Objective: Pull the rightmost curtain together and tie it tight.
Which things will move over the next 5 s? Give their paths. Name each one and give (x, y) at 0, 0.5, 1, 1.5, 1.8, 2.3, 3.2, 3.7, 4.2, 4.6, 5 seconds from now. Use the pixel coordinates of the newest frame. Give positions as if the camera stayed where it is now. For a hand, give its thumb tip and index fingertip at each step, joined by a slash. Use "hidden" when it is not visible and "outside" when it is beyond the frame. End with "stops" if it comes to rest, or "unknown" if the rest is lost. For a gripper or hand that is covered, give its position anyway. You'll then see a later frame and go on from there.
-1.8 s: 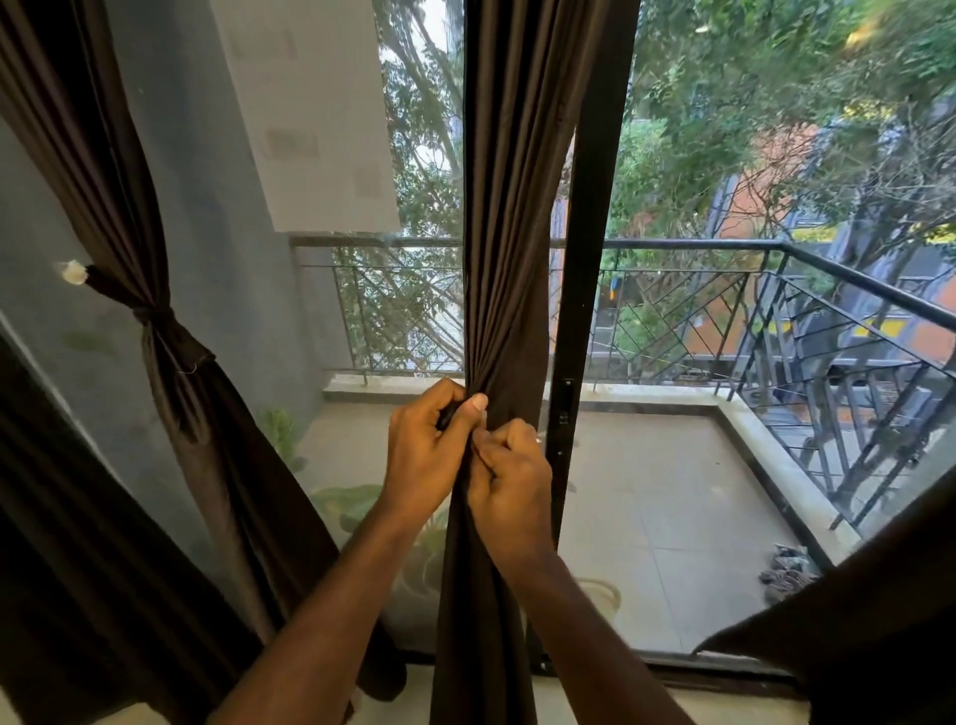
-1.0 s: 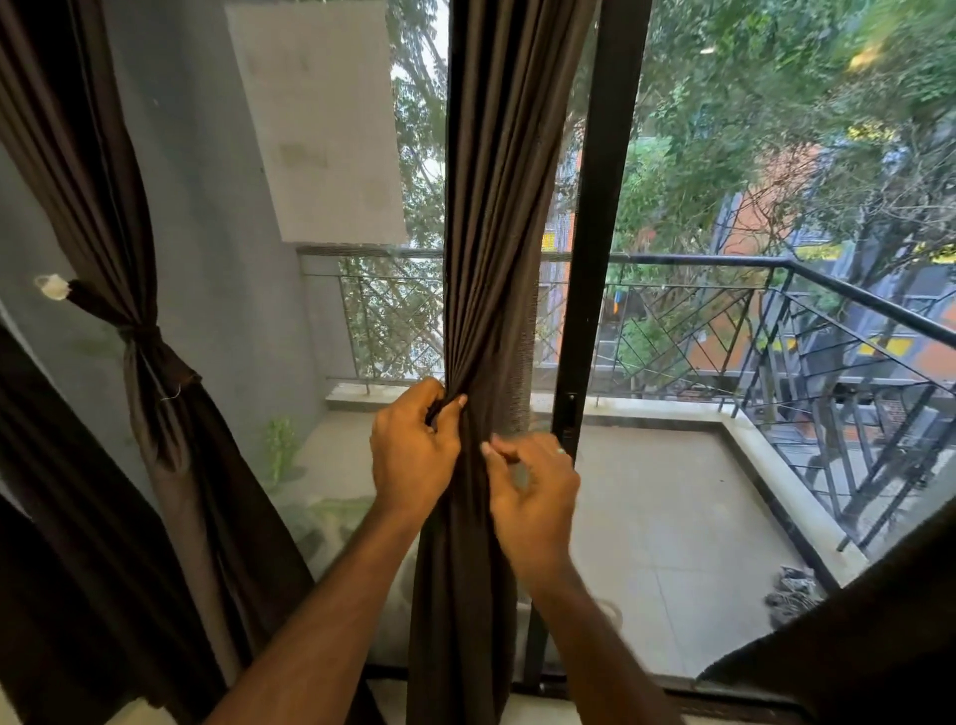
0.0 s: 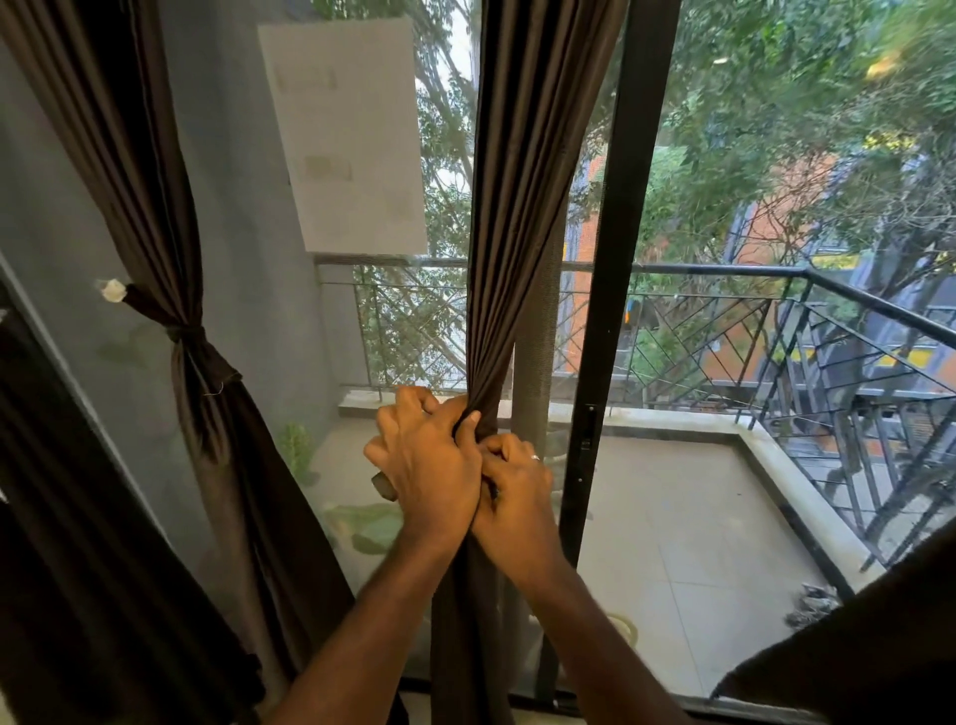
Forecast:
dark brown curtain: (490, 344) (485, 337) (482, 333) (474, 347) (469, 346) (484, 350) (483, 343) (483, 349) (505, 359) (494, 350) (499, 348)
brown fabric curtain tie: (385, 484) (380, 494) (402, 497) (426, 501) (420, 516) (439, 413) (469, 452) (482, 444) (510, 425) (489, 409) (484, 421)
left hand: (471, 412)/(468, 411) (457, 415)/(455, 401) (453, 416)/(455, 399) (466, 432)/(475, 410) (459, 467)/(476, 438) (458, 416)/(472, 409) (463, 397)/(450, 429) (472, 420)/(469, 441) (502, 433)/(485, 451) (475, 409)/(476, 442) (500, 435)/(485, 440)
right hand: (462, 474)/(451, 455) (467, 470)/(457, 429) (485, 436)/(477, 410) (487, 463)/(482, 471) (485, 484)/(479, 499) (515, 409)/(514, 444) (466, 438)/(456, 459) (482, 478)/(462, 474) (501, 430)/(517, 399) (503, 439)/(492, 406) (495, 436)/(488, 410)

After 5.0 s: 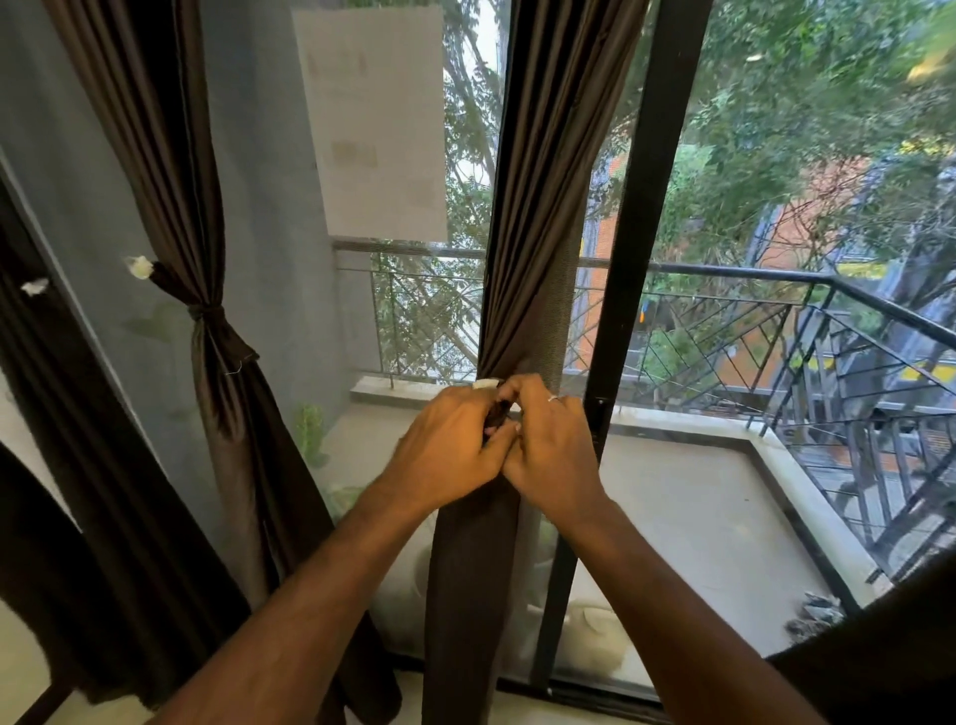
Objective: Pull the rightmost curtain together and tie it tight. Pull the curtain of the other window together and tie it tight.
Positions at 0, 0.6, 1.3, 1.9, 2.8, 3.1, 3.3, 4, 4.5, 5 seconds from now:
dark brown curtain: (514, 336) (518, 327) (540, 313) (543, 339) (540, 334) (530, 329) (522, 327) (524, 331) hidden hidden
brown fabric curtain tie: (496, 407) (498, 392) (518, 387) (522, 415) (523, 398) (514, 389) (503, 380) (509, 384) (547, 413) hidden
left hand: (511, 421)/(496, 425) (505, 398)/(495, 406) (508, 384)/(500, 392) (514, 397)/(505, 429) (501, 398)/(509, 391) (505, 364)/(515, 370) (490, 338)/(500, 352) (506, 345)/(503, 350) (690, 274)/(654, 292) outside
right hand: (506, 422)/(500, 396) (503, 405)/(495, 378) (531, 386)/(536, 357) (512, 430)/(525, 459) (538, 418)/(524, 427) (517, 409)/(516, 431) (526, 418)/(528, 433) (520, 441)/(529, 444) (717, 349)/(726, 328) outside

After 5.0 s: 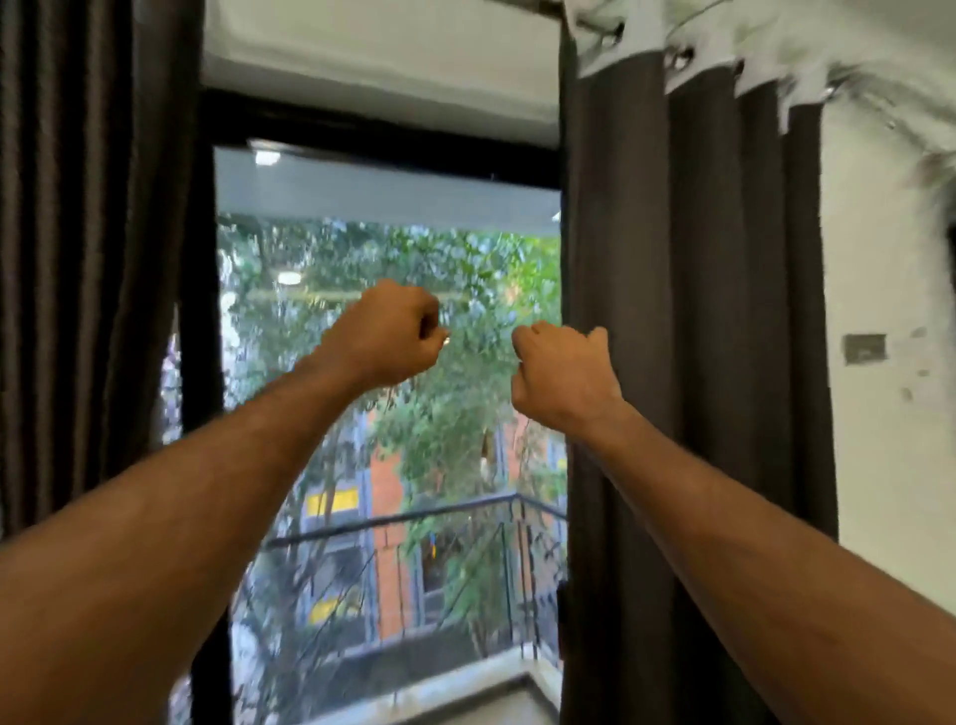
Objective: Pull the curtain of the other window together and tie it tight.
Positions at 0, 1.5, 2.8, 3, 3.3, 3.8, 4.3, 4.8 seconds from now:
dark brown curtain: (695, 359) (676, 252) (676, 251) (674, 252) (689, 235) (651, 254) (617, 241) (605, 247)
left hand: (443, 329)/(421, 343) (469, 183)/(453, 191) (542, 197)/(536, 201) (540, 192)/(538, 205) (537, 187)/(540, 201) (553, 186)/(538, 192) (543, 190)/(545, 197) (523, 187)/(518, 184)
right hand: (526, 372)/(525, 361) (634, 196)/(647, 191) (631, 165)/(635, 150) (662, 197)/(698, 183) (603, 194)/(596, 196) (606, 193)/(597, 182) (593, 202)/(587, 207) (598, 202)/(618, 171)

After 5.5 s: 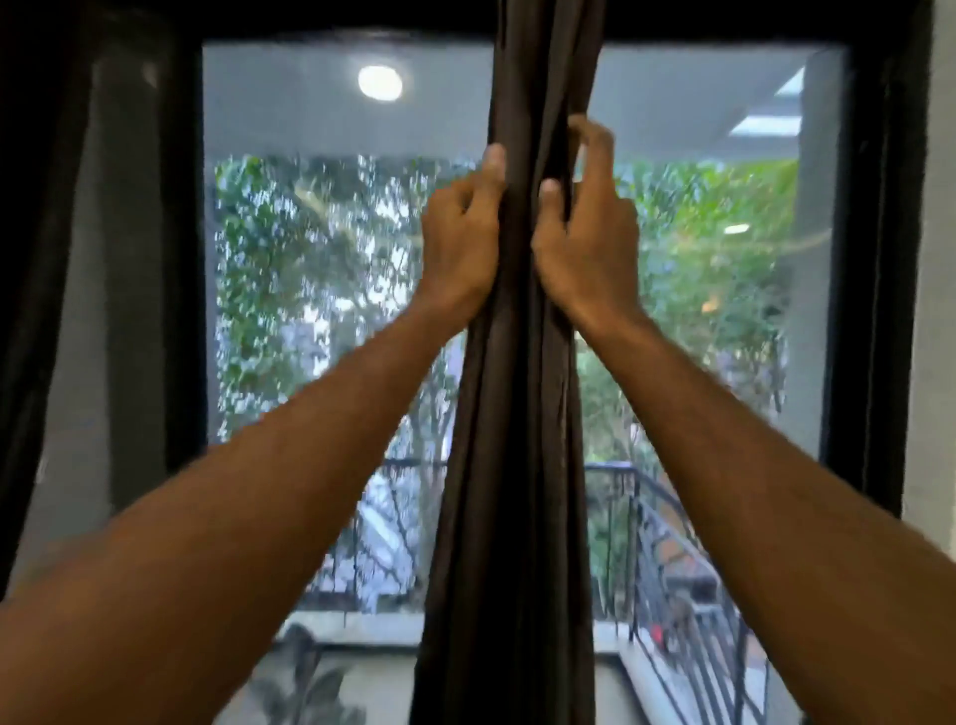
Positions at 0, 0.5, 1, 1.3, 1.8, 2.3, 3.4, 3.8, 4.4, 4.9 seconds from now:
dark brown curtain: (523, 359) (556, 546) (550, 604) (534, 620) (528, 635) (551, 657) (562, 648) (563, 642) (576, 635) (566, 644)
left hand: (509, 155)/(504, 230) (493, 664)/(499, 653) (444, 670)/(452, 683) (420, 699)/(428, 689) (422, 711)/(418, 709) outside outside outside outside outside
right hand: (552, 187)/(570, 126) (512, 628)/(544, 584) outside/(545, 714) outside/(585, 701) outside outside outside outside outside outside

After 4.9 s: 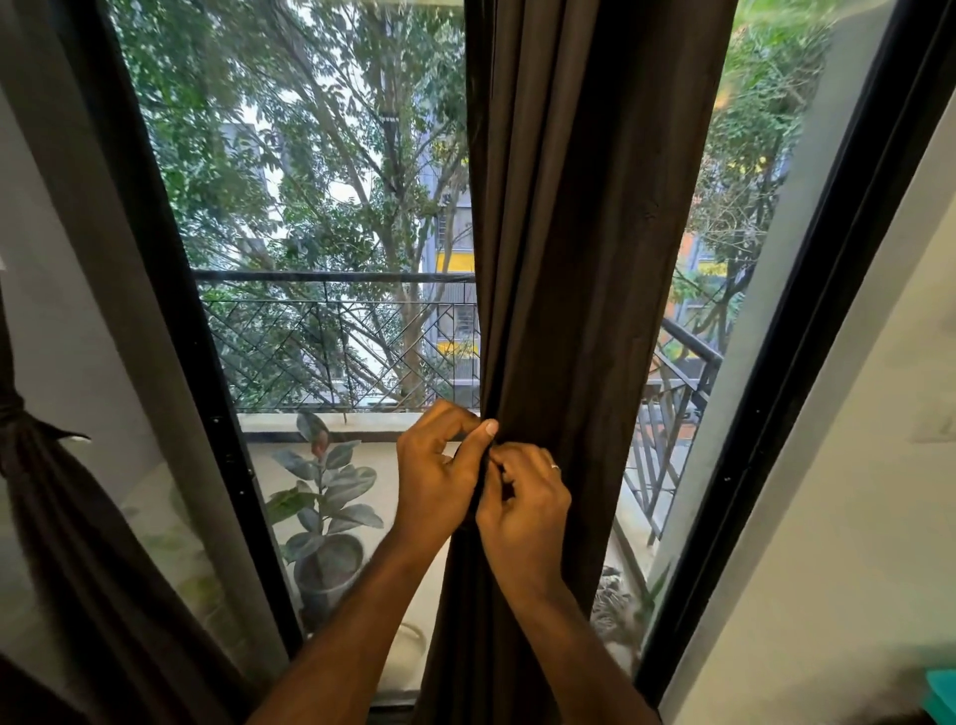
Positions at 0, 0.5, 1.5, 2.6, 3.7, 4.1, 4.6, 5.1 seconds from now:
dark brown curtain: (565, 344) (546, 339) (546, 338) (525, 341) (499, 334) (503, 333) (483, 342) (468, 337)
left hand: (487, 420)/(482, 442) (465, 409)/(452, 432) (477, 407)/(463, 432) (479, 419)/(469, 447) (454, 421)/(445, 442) (466, 421)/(456, 444) (418, 413)/(416, 433) (424, 414)/(421, 433)
right hand: (497, 459)/(487, 459) (578, 442)/(620, 420) (583, 459)/(581, 450) (496, 462)/(489, 467) (496, 451)/(490, 457) (469, 459)/(462, 459) (519, 427)/(546, 400) (478, 457)/(475, 454)

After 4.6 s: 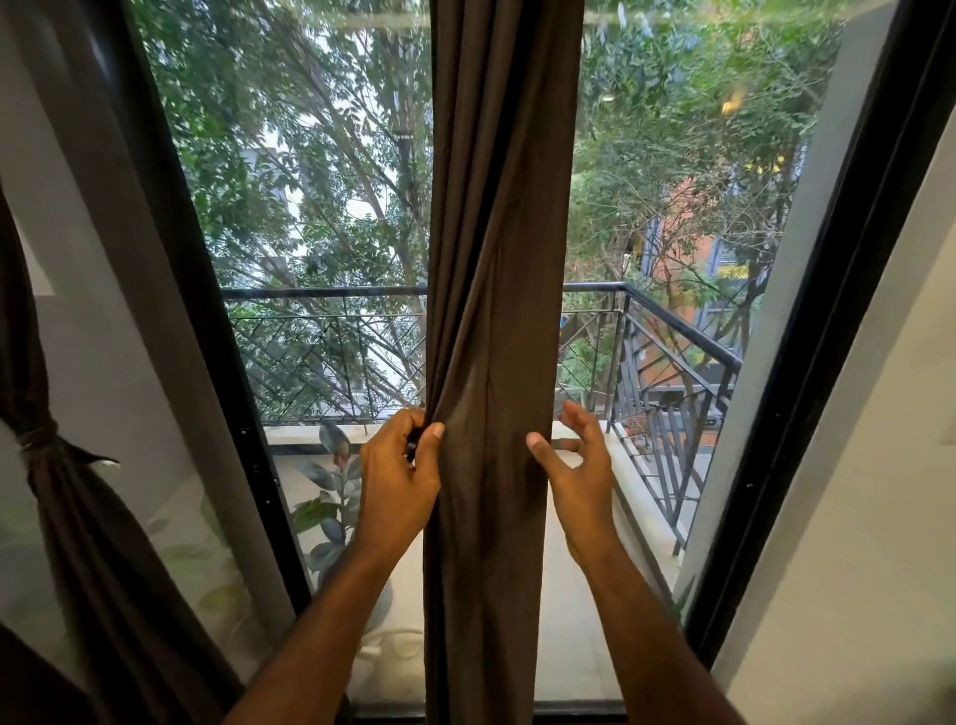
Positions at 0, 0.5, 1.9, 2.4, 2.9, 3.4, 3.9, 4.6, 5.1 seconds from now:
dark brown curtain: (493, 351) (478, 347) (465, 355) (464, 352) (461, 345) (447, 342) (466, 344) (450, 339) (433, 343)
left hand: (431, 422)/(430, 442) (437, 422)/(435, 442) (430, 426)/(421, 446) (433, 432)/(428, 449) (432, 430)/(420, 451) (412, 426)/(408, 441) (443, 435)/(458, 438) (446, 443)/(427, 453) (429, 446)/(406, 453)
right hand: (531, 434)/(557, 407) (491, 464)/(487, 461) (481, 466)/(480, 474) (459, 482)/(454, 487) (465, 472)/(452, 457) (473, 464)/(465, 471) (448, 473)/(434, 473) (446, 484)/(445, 493) (443, 478)/(432, 437)

